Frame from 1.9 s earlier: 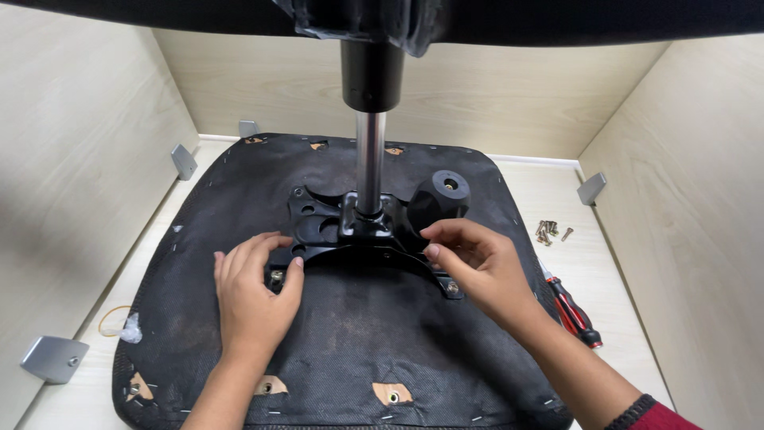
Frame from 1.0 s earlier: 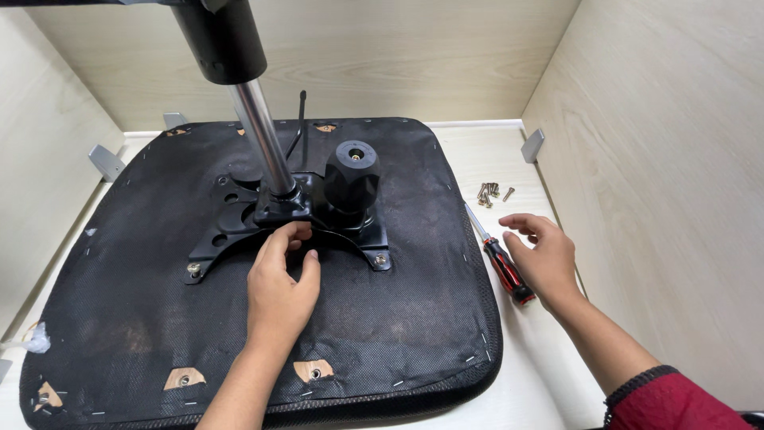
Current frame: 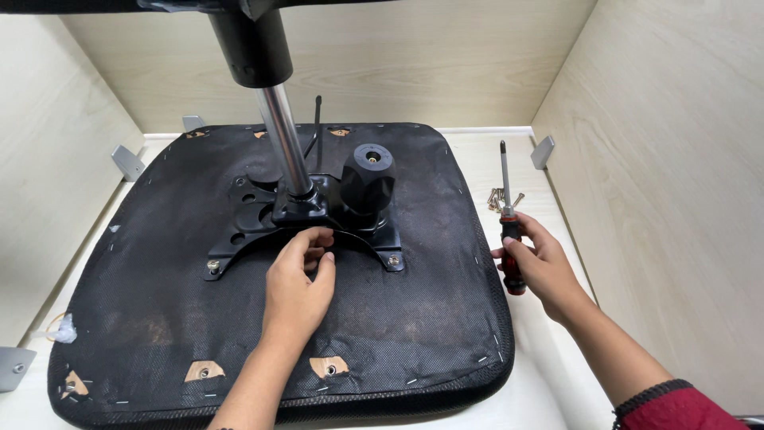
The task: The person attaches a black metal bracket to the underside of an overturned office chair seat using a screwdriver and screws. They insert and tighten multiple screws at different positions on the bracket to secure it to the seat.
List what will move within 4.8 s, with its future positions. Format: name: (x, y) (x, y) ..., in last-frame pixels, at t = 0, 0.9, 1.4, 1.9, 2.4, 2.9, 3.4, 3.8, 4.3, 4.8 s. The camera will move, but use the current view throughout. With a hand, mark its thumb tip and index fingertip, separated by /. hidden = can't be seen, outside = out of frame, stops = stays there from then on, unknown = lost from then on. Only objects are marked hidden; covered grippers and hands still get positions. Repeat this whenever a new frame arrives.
red and black screwdriver: (510, 225) (296, 245) (234, 251) (199, 209) (218, 210) (219, 216) (207, 215) (190, 211) (137, 213) (110, 195)
brass-colored screw: (214, 265) (214, 265) (214, 265) (214, 265) (214, 265) (208, 268) (204, 269) (202, 269) (195, 269) (191, 265)
left hand: (329, 255)/(329, 232) (215, 239)/(212, 209) (142, 242)/(116, 190) (165, 261)/(167, 235) (207, 292)/(195, 261) (205, 278)/(200, 273) (202, 278)/(201, 270) (203, 277)/(199, 267) (199, 276)/(197, 265) (195, 272)/(193, 263)
right hand: (508, 242)/(506, 216) (323, 266)/(302, 228) (260, 269)/(255, 258) (248, 184)/(255, 162) (251, 176)/(263, 166) (246, 190)/(261, 178) (226, 194)/(246, 176) (207, 192)/(225, 170) (151, 181)/(164, 155) (126, 165)/(110, 127)

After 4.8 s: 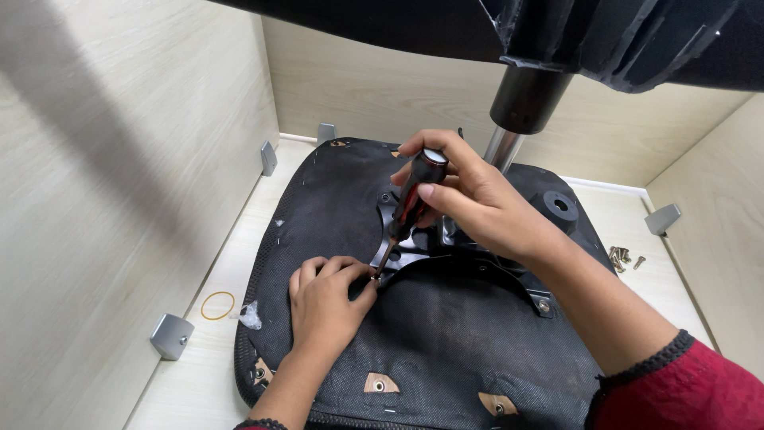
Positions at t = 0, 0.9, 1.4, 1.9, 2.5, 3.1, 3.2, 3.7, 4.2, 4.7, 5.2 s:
red and black screwdriver: (406, 215) (390, 213) (396, 210) (403, 211) (406, 213) (401, 209) (398, 205) (390, 204) (402, 210) stops
left hand: (374, 285)/(368, 275) (373, 292)/(371, 253) (402, 210)/(398, 192) (412, 224)/(398, 182) (413, 231)/(411, 211) (407, 226)/(408, 201) (398, 214)/(397, 186) (399, 217)/(388, 184) (419, 230)/(413, 210) (415, 229)/(414, 208) (419, 231)/(415, 204)
right hand: (417, 188)/(401, 150) (379, 201)/(382, 155) (391, 182)/(391, 132) (399, 195)/(418, 148) (409, 209)/(389, 158) (417, 204)/(392, 158) (409, 183)/(393, 149) (402, 192)/(382, 148) (400, 185)/(401, 142) (405, 188)/(418, 166) (406, 184)/(418, 155)

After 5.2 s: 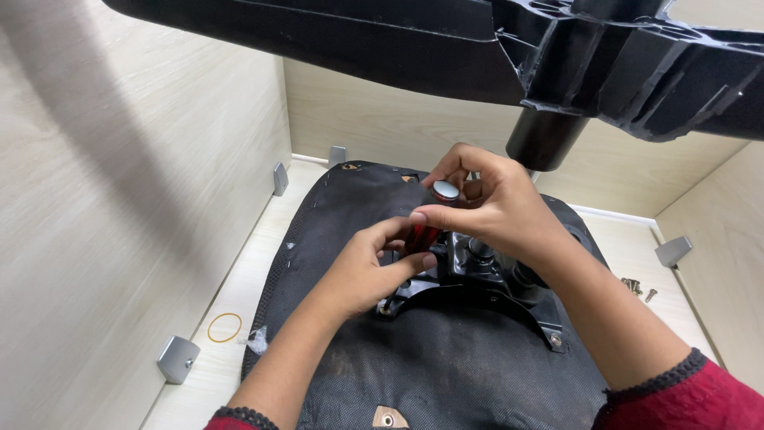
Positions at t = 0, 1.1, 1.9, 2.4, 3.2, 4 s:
left hand: (431, 262)/(428, 234) (429, 260)/(420, 239) (415, 254)/(417, 233) (427, 255)/(425, 234) (412, 236)/(409, 221) (361, 281)/(371, 267)
right hand: (421, 217)/(433, 188) (407, 220)/(412, 192) (430, 216)/(415, 178) (417, 213)/(430, 184) (432, 223)/(411, 179) (426, 220)/(436, 203)

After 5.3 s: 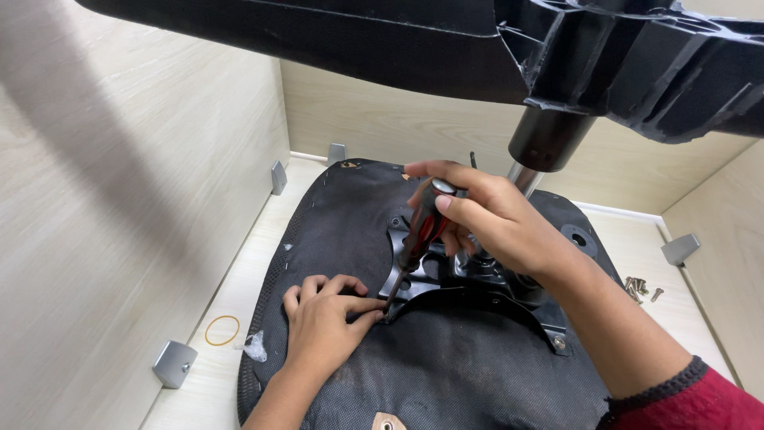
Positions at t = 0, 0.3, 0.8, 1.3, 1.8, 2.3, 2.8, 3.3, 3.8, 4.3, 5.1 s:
right hand: (434, 201)/(411, 173) (417, 217)/(409, 183) (420, 211)/(410, 185) (433, 212)/(406, 188) (434, 217)/(409, 185) (434, 214)/(410, 182) (454, 202)/(428, 196) (448, 201)/(423, 175) (447, 205)/(421, 173) (446, 202)/(424, 165) (461, 213)/(425, 164)

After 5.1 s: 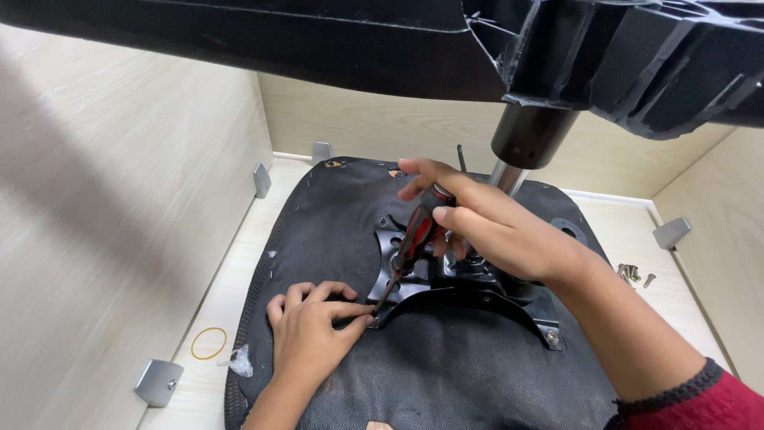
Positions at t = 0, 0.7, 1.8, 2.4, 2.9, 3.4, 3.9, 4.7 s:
red and black screwdriver: (411, 245) (417, 245) (410, 247) (410, 249) (410, 249) (405, 247) (417, 250) (427, 260)
left hand: (369, 322)/(369, 309) (372, 322)/(370, 309) (370, 323)/(370, 312) (372, 321)/(372, 309) (369, 322)/(368, 311) (368, 322)/(369, 309) (372, 321)/(370, 308) (378, 297)/(385, 266)
right hand: (444, 212)/(405, 162) (436, 216)/(422, 170) (413, 220)/(422, 198) (427, 213)/(408, 196) (431, 209)/(411, 171) (397, 219)/(407, 199) (440, 227)/(424, 180) (456, 223)/(434, 197)

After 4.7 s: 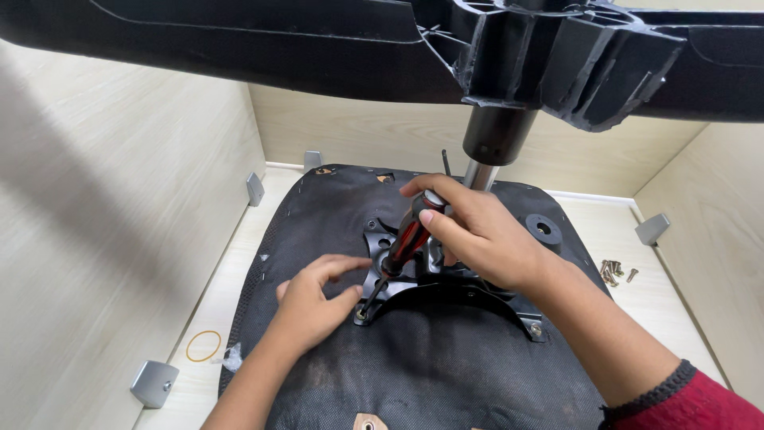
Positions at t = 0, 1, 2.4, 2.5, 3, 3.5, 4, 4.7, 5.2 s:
red and black screwdriver: (401, 251) (387, 239) (462, 253) (486, 255) (591, 285) (707, 341) (678, 361) (655, 352) (655, 352)
left hand: (361, 292)/(367, 262) (401, 256)/(397, 230) (361, 318)/(358, 306) (360, 316)/(357, 306) (359, 317)/(359, 312) (500, 323)/(504, 303) (610, 328)/(611, 307) (582, 311)/(584, 294) (584, 316)/(588, 307)
right hand: (425, 215)/(407, 193) (389, 215)/(390, 176) (521, 191)/(527, 203) (555, 195)/(559, 207) (689, 256)/(679, 268) outside/(749, 379) (734, 394)/(714, 391) (674, 359)/(664, 349) (633, 308)/(627, 282)

